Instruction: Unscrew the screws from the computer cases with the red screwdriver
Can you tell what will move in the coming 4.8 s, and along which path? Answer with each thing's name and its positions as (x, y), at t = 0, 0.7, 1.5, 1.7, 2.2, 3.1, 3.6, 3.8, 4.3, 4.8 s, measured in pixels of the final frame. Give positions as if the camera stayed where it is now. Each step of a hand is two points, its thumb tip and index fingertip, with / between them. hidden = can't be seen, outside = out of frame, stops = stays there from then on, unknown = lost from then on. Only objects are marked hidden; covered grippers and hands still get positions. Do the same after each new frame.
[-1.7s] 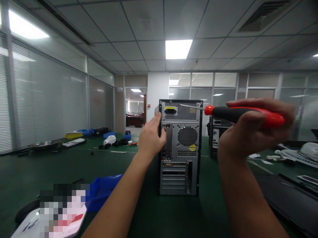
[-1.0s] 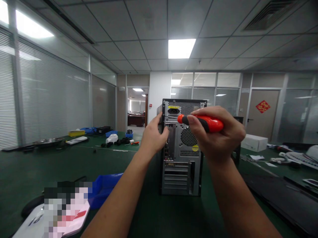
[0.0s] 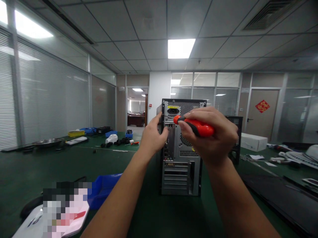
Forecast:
red and black screwdriver: (190, 124) (177, 121) (178, 119) (177, 124) (182, 118) (188, 109) (207, 102) (232, 101) (253, 99) (252, 100)
left hand: (166, 127)/(163, 111) (176, 122)/(174, 110) (179, 120)/(173, 114) (176, 117)/(170, 115) (175, 120)/(168, 110) (170, 128)/(163, 107) (168, 127)/(165, 110) (168, 128)/(166, 111) (169, 128)/(168, 112) (169, 129)/(168, 113)
right hand: (180, 125)/(186, 120) (172, 128)/(171, 112) (180, 130)/(166, 109) (179, 137)/(165, 113) (173, 128)/(173, 107) (193, 117)/(194, 94) (212, 109)/(225, 78) (243, 96)/(259, 73) (260, 95)/(283, 73) (258, 94)/(282, 74)

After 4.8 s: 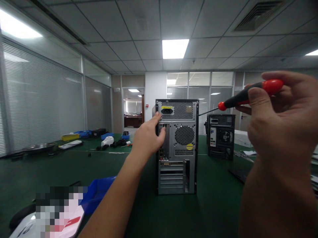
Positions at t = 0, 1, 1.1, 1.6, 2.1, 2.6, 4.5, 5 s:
red and black screwdriver: (239, 99) (243, 95) (235, 101) (234, 98) (232, 99) (223, 106) hidden hidden
right hand: (244, 94)/(264, 74) (233, 98)/(251, 80) (238, 94)/(257, 77) (238, 94)/(258, 74) (233, 94)/(255, 74) (215, 109)/(231, 90) unknown

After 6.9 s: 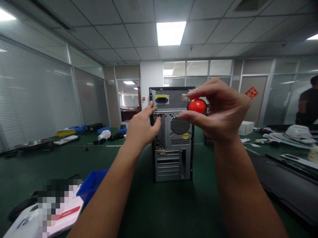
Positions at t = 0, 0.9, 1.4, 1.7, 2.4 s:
red and black screwdriver: (197, 107) (209, 102) (217, 90) (218, 87) (221, 102)
right hand: (180, 113)/(188, 99) (205, 92)/(215, 98) (222, 79)/(232, 61) (236, 74)/(240, 44) (232, 93)/(230, 88)

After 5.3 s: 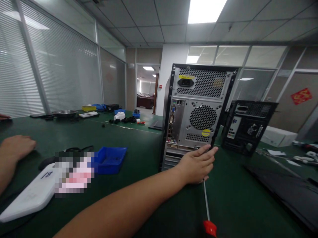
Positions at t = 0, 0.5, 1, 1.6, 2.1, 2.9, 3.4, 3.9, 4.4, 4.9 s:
red and black screwdriver: hidden hidden (205, 225) (207, 214) (206, 216) (207, 215) (205, 209) (199, 209) (196, 207) (197, 205)
left hand: (209, 175)/(209, 164) (205, 173)/(204, 164) (199, 181)/(209, 166) (201, 177)/(211, 162) (200, 179)/(208, 165) (199, 179)/(208, 166) (201, 182)/(208, 168) (203, 184)/(203, 173) (203, 182)/(203, 173) (202, 179)/(204, 172)

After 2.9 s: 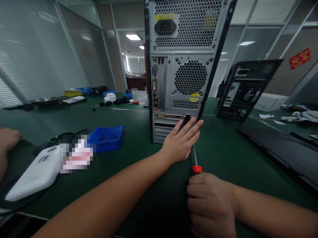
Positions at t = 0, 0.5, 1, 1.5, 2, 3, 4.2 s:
red and black screwdriver: (197, 170) (196, 166) (190, 167) (188, 165) (188, 164) (195, 175) (188, 184)
left hand: (192, 145)/(201, 132) (194, 147)/(200, 135) (196, 148)/(196, 140) stops
right hand: (186, 231)/(203, 222) (186, 212)/(184, 208) (175, 214)/(183, 204) (176, 221)/(168, 195) (176, 220)/(171, 197) (183, 197)/(183, 200) (184, 215)/(175, 190)

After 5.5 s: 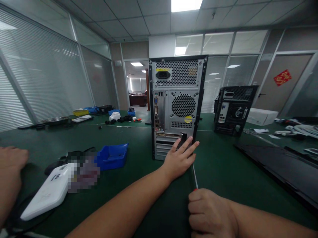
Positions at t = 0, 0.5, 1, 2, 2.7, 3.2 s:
red and black screwdriver: (197, 189) (212, 163) (225, 139) (201, 136) (202, 133) (202, 132)
left hand: (193, 159)/(195, 154) (170, 173)/(176, 157) (77, 171)/(83, 163) (110, 141)/(113, 127) (157, 139)/(153, 119) (158, 138)/(152, 119)

